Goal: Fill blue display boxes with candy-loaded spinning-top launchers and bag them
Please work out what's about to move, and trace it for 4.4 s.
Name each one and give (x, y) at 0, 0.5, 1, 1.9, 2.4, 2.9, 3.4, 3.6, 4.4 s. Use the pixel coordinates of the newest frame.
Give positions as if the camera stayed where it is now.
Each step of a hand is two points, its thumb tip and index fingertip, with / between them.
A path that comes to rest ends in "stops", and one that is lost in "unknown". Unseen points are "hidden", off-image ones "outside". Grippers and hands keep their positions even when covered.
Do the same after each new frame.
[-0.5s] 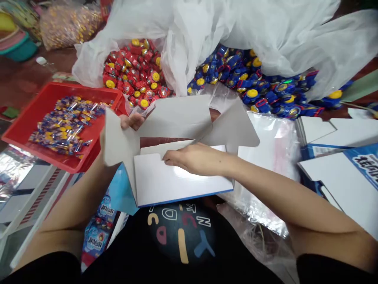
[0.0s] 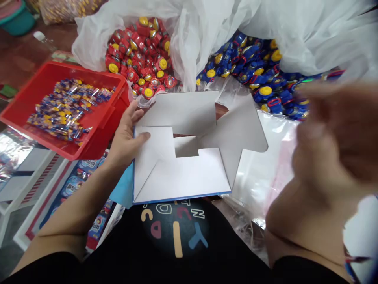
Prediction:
blue cardboard display box: (186, 150) (182, 156) (173, 157) (181, 177) (184, 112) (158, 117) (153, 103) (156, 111) (144, 113)
right hand: (235, 134)/(219, 122) (203, 147)/(215, 103) (179, 155)/(192, 137) (202, 167)/(220, 111) (302, 151)/(284, 105) (190, 148)/(189, 133) (178, 121)/(179, 127) (175, 125)/(187, 112) (147, 117)/(144, 110)

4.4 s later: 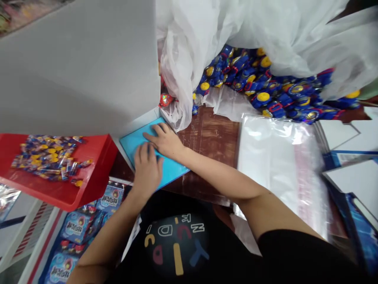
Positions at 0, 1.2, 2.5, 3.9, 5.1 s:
blue cardboard display box: (148, 142) (137, 136) (137, 136) (137, 136) (147, 142)
red spinning-top launcher: hidden (169, 95) (145, 143) (140, 139) (122, 134)
left hand: (161, 157)/(153, 145) (83, 158)/(81, 160) (129, 163)/(130, 156) (137, 160)/(134, 149) (173, 168)/(173, 153)
right hand: (150, 144)/(145, 135) (148, 134)/(145, 129) (134, 153)/(141, 145) (131, 149)/(137, 133) (144, 99)/(147, 108)

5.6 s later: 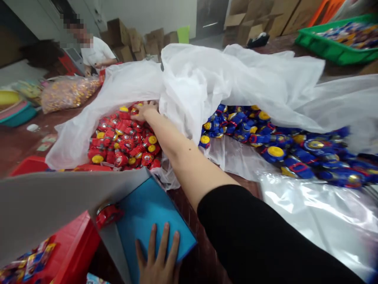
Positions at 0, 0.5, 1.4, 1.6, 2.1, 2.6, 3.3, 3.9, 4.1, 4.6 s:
blue cardboard display box: (145, 217) (143, 213) (131, 229) stops
red spinning-top launcher: hidden (167, 151) (128, 274) outside (125, 280) (121, 243) (105, 252) stops
red spinning-top launcher: hidden hidden hidden hidden hidden hidden (141, 195) (160, 179) outside outside
candy tube with yellow cap: hidden hidden (77, 273) outside outside (110, 246) hidden hidden hidden hidden
candy tube with yellow cap: hidden hidden hidden hidden hidden hidden hidden (15, 276) outside outside
left hand: (180, 252)/(178, 231) (186, 264)/(181, 234) outside/(79, 262) outside/(121, 281) outside/(116, 276) (101, 256)/(89, 229) (39, 260)/(42, 252) (34, 278)/(39, 260) outside outside
right hand: (132, 114)/(137, 107) (160, 143)/(157, 133) (130, 278)/(131, 250) outside/(127, 262) outside/(108, 262) (130, 250)/(122, 218) (143, 200)/(141, 182) (169, 180)/(161, 156) outside/(128, 253) outside

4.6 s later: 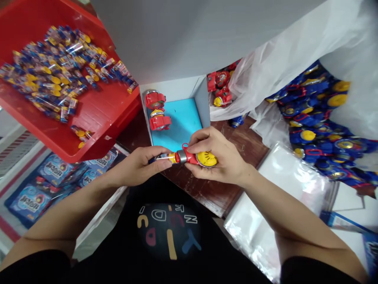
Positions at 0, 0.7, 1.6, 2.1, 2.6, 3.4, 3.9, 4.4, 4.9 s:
red spinning-top launcher: (198, 157) (187, 151) (165, 139) stops
red spinning-top launcher: hidden hidden hidden (218, 92) (209, 149) (194, 163) (193, 161) (165, 164) (168, 163)
candy tube with yellow cap: hidden hidden hidden hidden (150, 148) (165, 162) (172, 160) hidden hidden
left hand: (173, 163)/(175, 161) (162, 156)/(168, 148) unknown
right hand: (185, 165)/(187, 154) (190, 144)/(183, 140) (177, 137)/(170, 120) (211, 102)/(222, 88) (210, 153)/(225, 134) (193, 180)/(188, 148) (203, 168)/(191, 153) (176, 167)/(164, 150) (204, 78)/(213, 67)

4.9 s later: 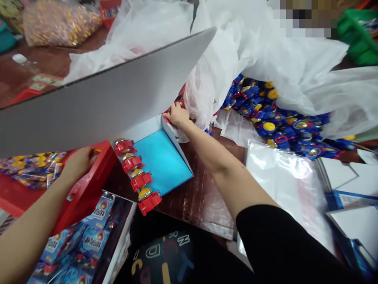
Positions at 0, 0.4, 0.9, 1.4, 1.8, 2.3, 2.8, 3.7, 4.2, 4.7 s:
red spinning-top launcher: (171, 115) (188, 152) (183, 177) (188, 202) (182, 169) (192, 168) (200, 182) (191, 176) stops
red spinning-top launcher: hidden hidden hidden hidden hidden hidden hidden (177, 114) (183, 99) (175, 169)
candy tube with yellow cap: (94, 151) (126, 185) (157, 188) (162, 212) (147, 185) (172, 177) (184, 180) hidden hidden hidden
left hand: (101, 151)/(96, 154) (127, 194)/(129, 176) (161, 197)/(158, 183) (165, 215)/(163, 227) (157, 191)/(153, 190) (153, 207)/(157, 193) (151, 204)/(156, 189) (69, 167)/(63, 158) unknown
right hand: (166, 114)/(171, 103) (178, 163)/(175, 144) (165, 196)/(167, 179) (176, 223)/(180, 215) (174, 208)/(160, 162) (196, 179)/(184, 160) (208, 180)/(188, 176) (169, 116)/(172, 114) (182, 103)/(177, 99) (179, 169)/(173, 166)

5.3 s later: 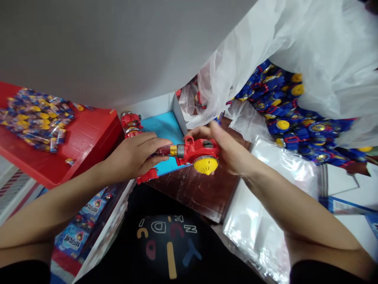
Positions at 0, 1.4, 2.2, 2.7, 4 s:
red spinning-top launcher: (200, 152) (188, 139) (181, 133) (185, 135) (183, 142)
candy tube with yellow cap: (167, 150) hidden hidden (185, 149) hidden
left hand: (168, 156)/(170, 144) (190, 181)/(196, 164) (191, 179)/(197, 162) (194, 179)/(198, 161) unknown
right hand: (204, 127)/(187, 140) (195, 140)/(179, 136) (195, 137)/(177, 132) (195, 136)/(178, 134) (207, 147)/(209, 131)

